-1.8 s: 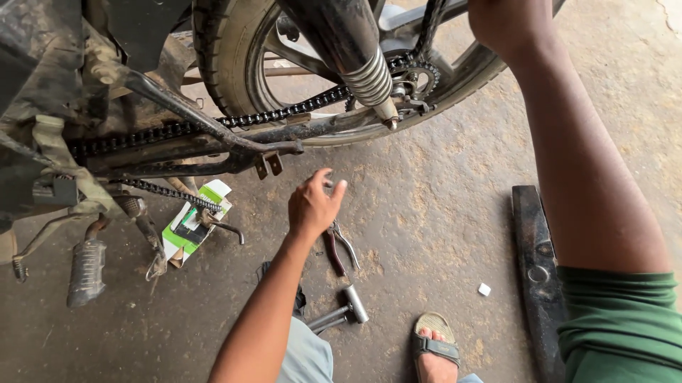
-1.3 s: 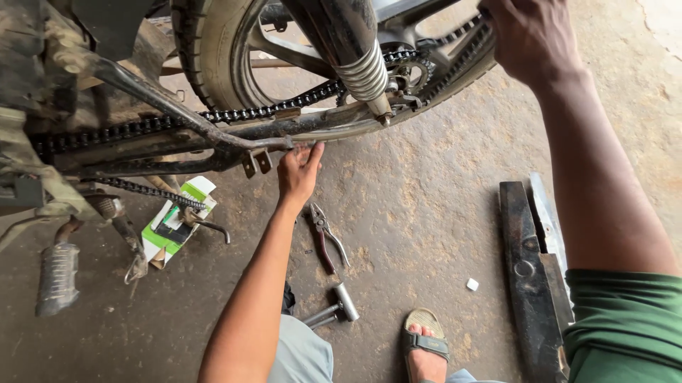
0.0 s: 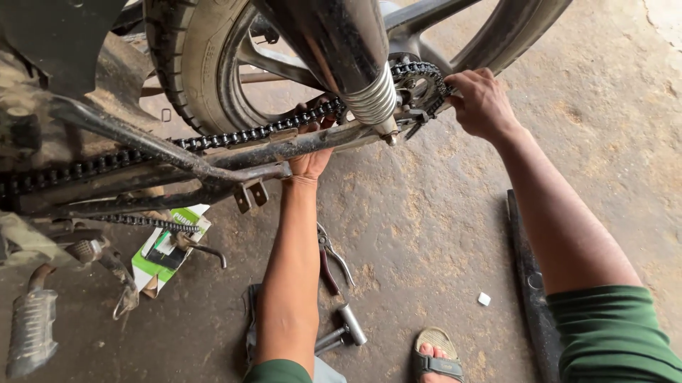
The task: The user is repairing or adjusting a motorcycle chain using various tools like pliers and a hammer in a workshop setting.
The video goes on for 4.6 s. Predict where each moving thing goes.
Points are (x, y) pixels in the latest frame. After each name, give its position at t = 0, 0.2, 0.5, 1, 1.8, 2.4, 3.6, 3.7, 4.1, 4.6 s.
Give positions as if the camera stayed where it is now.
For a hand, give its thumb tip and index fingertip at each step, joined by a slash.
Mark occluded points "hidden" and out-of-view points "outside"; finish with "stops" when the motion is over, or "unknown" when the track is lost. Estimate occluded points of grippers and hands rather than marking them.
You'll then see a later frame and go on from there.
motorcycle drive chain: (277, 127) (275, 125) (268, 120) (276, 113) (251, 132) (225, 139) (143, 137) (145, 137) (145, 139) (151, 134)
left hand: (309, 126)/(304, 104) (314, 124)/(313, 104) (307, 117)/(313, 90) (310, 112)/(310, 97) (303, 134)/(312, 129) (295, 146)/(293, 152) (250, 164)/(240, 163) (247, 166)/(233, 165) (244, 171)/(220, 168) (241, 175)/(210, 170)
right hand: (446, 98)/(446, 83) (441, 101)/(442, 88) (444, 98)/(443, 85) (445, 99)/(444, 86) (478, 56)/(476, 37) (456, 70)/(454, 35) (342, 159)/(346, 147) (327, 154)/(333, 140) (321, 143)/(324, 139) (312, 159)/(313, 151)

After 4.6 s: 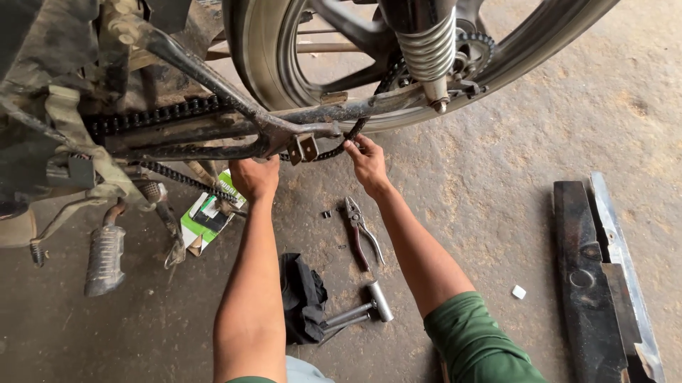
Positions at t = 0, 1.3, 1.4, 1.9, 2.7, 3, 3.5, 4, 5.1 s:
motorcycle drive chain: (197, 107) (270, 229) (274, 232) (314, 186) (323, 183) (323, 193) stops
black cloth rag: (303, 298) (303, 298) (303, 298) (303, 298) (303, 298) (303, 298) (344, 252) (367, 209) (400, 221)
left hand: (276, 152)/(248, 146) (265, 180)/(256, 180) (265, 181)/(256, 172) (261, 179)/(257, 168) (375, 224)/(377, 217) (396, 218)/(394, 208) (301, 266)/(296, 242) (315, 239)/(338, 247) (352, 285)/(346, 260)
right hand: (345, 142)/(346, 134) (297, 254)/(300, 261) (297, 261)/(304, 268) (395, 219)/(385, 211) (407, 241)/(408, 233) (407, 256)/(416, 241) (311, 273)/(313, 278) (335, 248)/(336, 236) (365, 254)/(351, 257)

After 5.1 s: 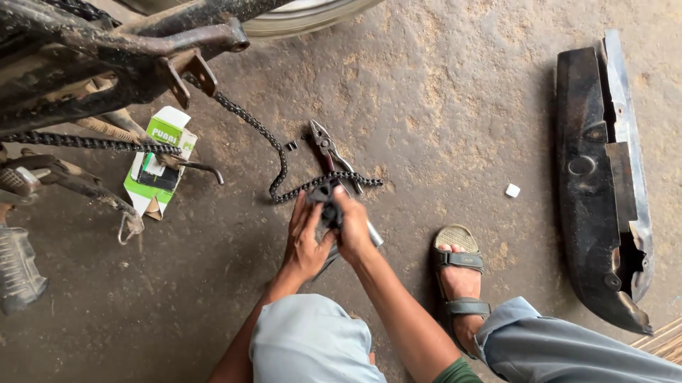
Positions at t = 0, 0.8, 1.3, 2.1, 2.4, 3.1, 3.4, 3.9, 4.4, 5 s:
motorcycle drive chain: (269, 136) (269, 136) (288, 127) (302, 107) (297, 97) stops
black cloth rag: (327, 207) (277, 248) (264, 259) (281, 251) (284, 261) hidden hidden hidden (277, 169) (294, 195)
left hand: (329, 226)/(319, 199) (270, 254)/(272, 237) (264, 258)/(269, 247) (286, 243)/(291, 238) (290, 234)/(290, 252) (289, 141)/(279, 133) (299, 122)/(297, 116) (308, 116)/(307, 112) (283, 150)/(277, 141) (293, 191)/(300, 178)
right hand: (339, 189)/(324, 194) (282, 254)/(290, 254) (321, 171)/(317, 157) (354, 146)/(358, 134) (322, 154)/(327, 162) (320, 166)/(330, 167) (321, 162)/(331, 164) (320, 170)/(331, 166) (302, 155)/(314, 159) (302, 189)/(300, 183)

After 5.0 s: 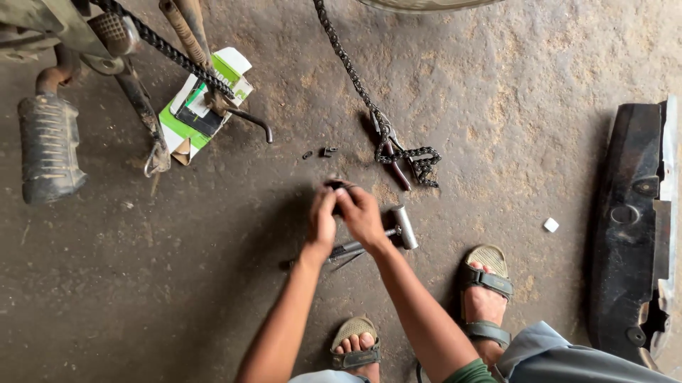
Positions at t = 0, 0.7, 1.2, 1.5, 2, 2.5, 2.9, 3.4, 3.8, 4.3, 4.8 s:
motorcycle drive chain: (364, 96) (364, 96) (364, 96) (364, 96) (362, 117) (349, 99) (366, 116) (419, 128) (434, 136) (383, 142) (388, 136)
black cloth rag: (337, 194) (363, 235) (430, 196) (473, 208) (498, 208) (429, 138) (450, 160) (504, 197) (522, 218) (550, 223) (463, 198)
left hand: (329, 191)/(337, 179) (354, 242)/(331, 160) (408, 229)/(402, 202) (445, 176)/(452, 166) (431, 161)/(437, 146) (421, 132)/(430, 120) (442, 149)/(449, 145) (480, 179)/(479, 175) (493, 189)/(493, 185) (457, 157)/(457, 152) (467, 162)/(473, 153)
right hand: (340, 190)/(337, 184) (363, 227)/(359, 238) (436, 188)/(441, 180) (491, 211)/(488, 207) (511, 215)/(504, 205) (435, 141)/(426, 121) (451, 162)/(455, 165) (502, 203)/(504, 198) (526, 224)/(530, 210) (552, 229)/(555, 209) (470, 168)/(458, 175)

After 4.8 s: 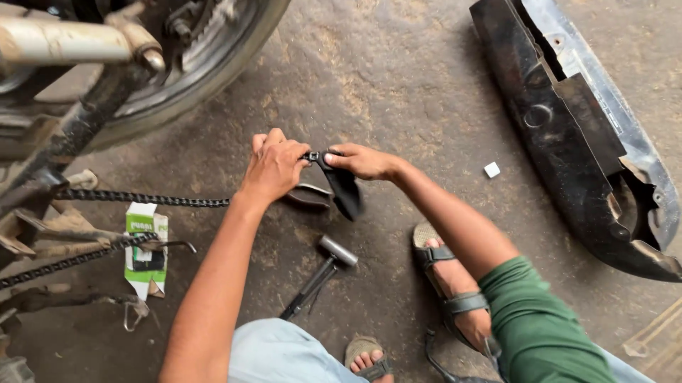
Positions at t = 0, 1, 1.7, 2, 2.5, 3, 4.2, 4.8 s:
motorcycle drive chain: (202, 202) (175, 204) (184, 218) (189, 221) stops
black cloth rag: (342, 185) (280, 156) (434, 166) (367, 161) (281, 205) (267, 189) (298, 191) (321, 174)
left hand: (307, 163)/(307, 151) (268, 157)/(268, 144) (272, 193)/(268, 187) (299, 177)/(291, 152) (283, 213)/(293, 210) (270, 193)/(276, 206) (308, 234)/(296, 173) (230, 184)/(289, 163)
right hand: (327, 158)/(327, 167) (281, 159)/(277, 150) (432, 146)/(433, 143) (370, 143)/(368, 135) (283, 182)/(288, 201) (273, 188)/(271, 195) (298, 175)/(304, 174) (315, 153)/(310, 163)

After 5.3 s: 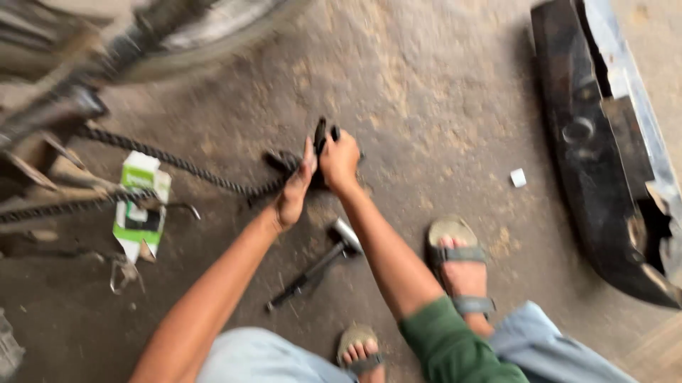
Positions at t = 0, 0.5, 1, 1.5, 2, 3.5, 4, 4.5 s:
motorcycle drive chain: (218, 181) (218, 181) (218, 181) (225, 185) (225, 181) (236, 182) stops
black cloth rag: (322, 149) (318, 162) (394, 120) (355, 149) (375, 156) (395, 154) (402, 152) (397, 160)
left hand: (300, 161)/(307, 140) (312, 172)/(306, 139) (339, 177)/(331, 166) (324, 163)/(324, 163) (344, 175)/(341, 169) stops
right hand: (325, 144)/(327, 145) (322, 144)/(319, 149) (393, 119)/(394, 115) (350, 171)/(341, 152) (389, 168)/(380, 156) (393, 163)/(396, 159) (401, 168)/(394, 156) (401, 177)/(390, 157)

